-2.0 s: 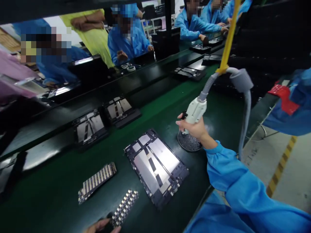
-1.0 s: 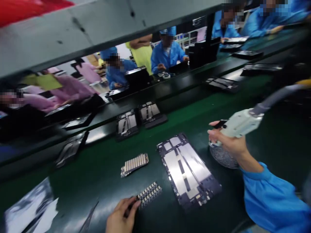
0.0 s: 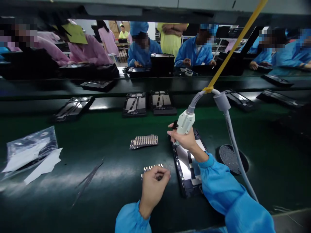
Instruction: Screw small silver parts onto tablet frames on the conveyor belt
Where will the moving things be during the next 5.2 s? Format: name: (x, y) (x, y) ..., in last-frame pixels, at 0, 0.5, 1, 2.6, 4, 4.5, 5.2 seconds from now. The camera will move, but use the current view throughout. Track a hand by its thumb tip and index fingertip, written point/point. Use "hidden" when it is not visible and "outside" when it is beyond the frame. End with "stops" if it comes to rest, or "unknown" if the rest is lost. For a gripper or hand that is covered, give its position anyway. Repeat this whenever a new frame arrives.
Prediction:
white electric screwdriver: (185, 124) (180, 125) (218, 123) (258, 136) (272, 136) (194, 124) (187, 131)
black and silver tablet frame: (190, 165) (190, 165) (193, 156) (148, 104) stops
black and silver tablet frame: (162, 102) (162, 102) (162, 102) (175, 155) (201, 161) stops
left hand: (169, 171)/(169, 172) (160, 168)/(164, 165) (186, 180)/(190, 170) (189, 190)/(195, 173) (187, 155)/(181, 156) (183, 149)/(180, 145) (169, 147)/(169, 147)
right hand: (168, 131)/(170, 127) (164, 134)/(167, 132) (189, 134)/(189, 128) (237, 136)/(236, 133) (233, 135)/(234, 131) (181, 132)/(181, 128) (174, 139)/(176, 137)

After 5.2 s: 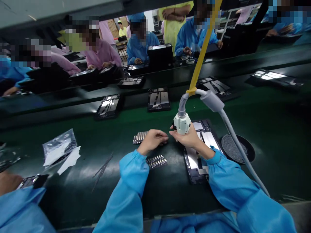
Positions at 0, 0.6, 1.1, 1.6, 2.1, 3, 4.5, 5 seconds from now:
white electric screwdriver: (182, 124) (282, 116) (252, 117) (250, 116) (185, 110) (182, 112) (216, 140) (232, 130)
black and silver tablet frame: (202, 152) (202, 152) (202, 152) (202, 152) (202, 152) (198, 153) (146, 102) (146, 102)
black and silver tablet frame: (216, 87) (216, 87) (216, 87) (216, 87) (216, 87) (216, 87) (186, 93) (181, 103)
left hand: (168, 140)/(168, 140) (156, 162)/(150, 159) unknown
right hand: (170, 132)/(173, 130) (238, 122)/(241, 119) (230, 120)/(234, 119) (229, 119)/(233, 117) (171, 121)/(173, 118) (170, 123)/(172, 120) (203, 145)/(201, 139) (222, 135)/(226, 133)

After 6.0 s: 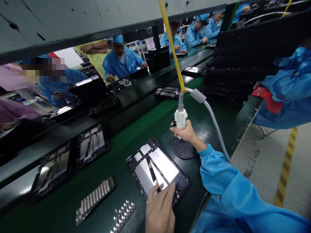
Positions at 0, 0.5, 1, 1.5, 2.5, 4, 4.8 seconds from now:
white electric screwdriver: (181, 120) (146, 139) (118, 157) (118, 161) (181, 120) (114, 155) (136, 132)
strip of small silver parts: (123, 216) (123, 216) (123, 216) (123, 216) (120, 217) (115, 223) (115, 223)
black and silver tablet frame: (156, 172) (159, 178) (159, 178) (159, 178) (159, 178) (159, 178) (154, 166)
left hand: (163, 199)/(172, 186) (135, 182)/(134, 185) (137, 177)/(134, 177) (136, 177)/(135, 176) (121, 206)/(120, 203) (111, 204)/(117, 196) (164, 197)/(162, 184)
right hand: (170, 128)/(171, 126) (129, 161)/(132, 153) (105, 181)/(108, 173) (106, 184)/(109, 177) (168, 130)/(171, 127) (103, 177)/(106, 170) (118, 157)/(120, 146)

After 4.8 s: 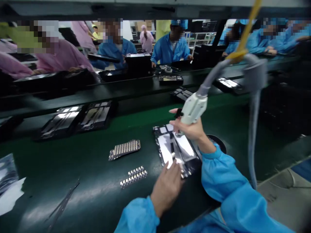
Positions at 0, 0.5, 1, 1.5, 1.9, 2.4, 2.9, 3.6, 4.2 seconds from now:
white electric screwdriver: (193, 110) (223, 119) (216, 120) (223, 119) (234, 122) (242, 121) (215, 124) (167, 127) (155, 131)
black and silver tablet frame: (176, 150) (133, 108) (120, 111) stops
black and silver tablet frame: (184, 95) (184, 95) (184, 95) (184, 95) (181, 97) (172, 132) (175, 162) stops
left hand: (181, 178)/(183, 167) (141, 122)/(141, 120) (169, 150)/(170, 144) (182, 121)/(179, 117) (183, 111)/(181, 106) (172, 151)/(177, 139) (152, 152)/(152, 151) (156, 151)/(155, 153) (158, 152)/(154, 151)
right hand: (169, 123)/(170, 116) (204, 124)/(207, 123) (200, 125)/(202, 124) (208, 123)/(207, 120) (219, 122)/(217, 118) (221, 122)/(221, 118) (189, 133)/(189, 127) (147, 142)/(149, 136) (139, 145)/(142, 139)

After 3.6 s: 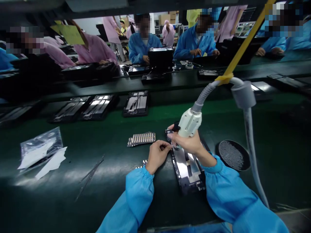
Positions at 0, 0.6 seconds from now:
white electric screwdriver: (189, 124) (175, 126)
right hand: (168, 135)/(169, 130) (158, 137)/(160, 132)

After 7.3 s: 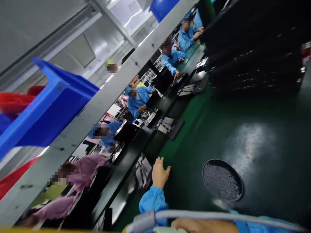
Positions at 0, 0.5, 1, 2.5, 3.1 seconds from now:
white electric screwdriver: (168, 230) (176, 210) (183, 192) hidden (205, 164)
black and silver tablet frame: (170, 127) (167, 128) (172, 167) outside outside
left hand: (167, 167)/(162, 158) (169, 143)/(165, 133) (173, 226)/(170, 197) outside outside

